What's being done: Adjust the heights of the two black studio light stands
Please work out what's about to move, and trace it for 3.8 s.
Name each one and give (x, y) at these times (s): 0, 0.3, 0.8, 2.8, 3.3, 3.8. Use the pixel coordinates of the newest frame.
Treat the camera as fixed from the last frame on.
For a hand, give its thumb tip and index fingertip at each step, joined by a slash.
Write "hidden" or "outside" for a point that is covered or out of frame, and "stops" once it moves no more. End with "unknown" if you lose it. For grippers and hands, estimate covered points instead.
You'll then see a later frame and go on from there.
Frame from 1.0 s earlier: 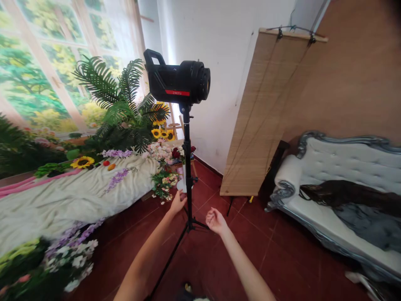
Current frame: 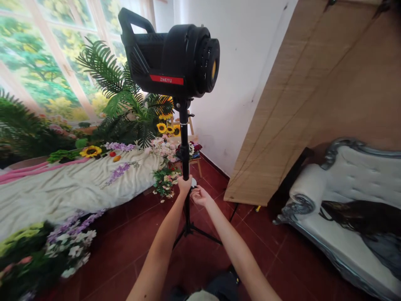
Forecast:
black light stand with red-striped ZHEYU LED light: (185, 150) (185, 151) (184, 150) (186, 151) (187, 167) (186, 171)
left hand: (191, 175)/(189, 180) (191, 175)/(189, 180) (191, 175)/(189, 180) (194, 186)/(189, 187) stops
right hand: (194, 187)/(200, 190) (195, 187)/(200, 191) (193, 191)/(196, 191) (177, 152)/(181, 148) (181, 174)/(183, 169) (180, 178)/(183, 173)

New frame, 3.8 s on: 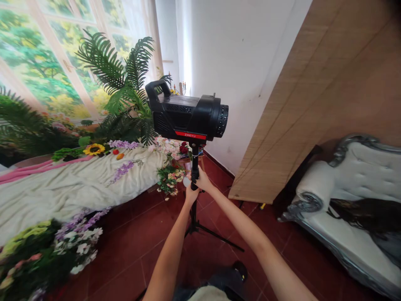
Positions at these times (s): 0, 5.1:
black light stand with red-striped ZHEYU LED light: (195, 170) (197, 182)
right hand: (190, 178)/(192, 172) outside

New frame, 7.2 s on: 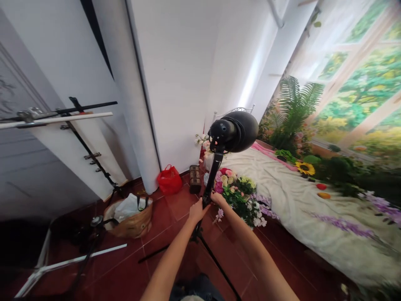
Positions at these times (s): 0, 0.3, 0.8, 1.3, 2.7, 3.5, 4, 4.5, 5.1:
black light stand with round reflector lamp: (212, 176) (211, 174) (209, 175) (210, 173) (209, 174) (210, 175) (210, 175) (212, 172) (223, 127)

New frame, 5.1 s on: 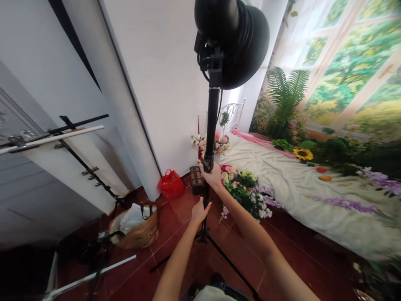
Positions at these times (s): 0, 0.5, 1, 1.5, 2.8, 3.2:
black light stand with round reflector lamp: (212, 125) (210, 142) (208, 139) (205, 140) stops
left hand: (210, 203)/(204, 200) (211, 194)/(211, 196) stops
right hand: (201, 166)/(203, 167) (201, 171)/(203, 172) (212, 187)/(210, 182) unknown

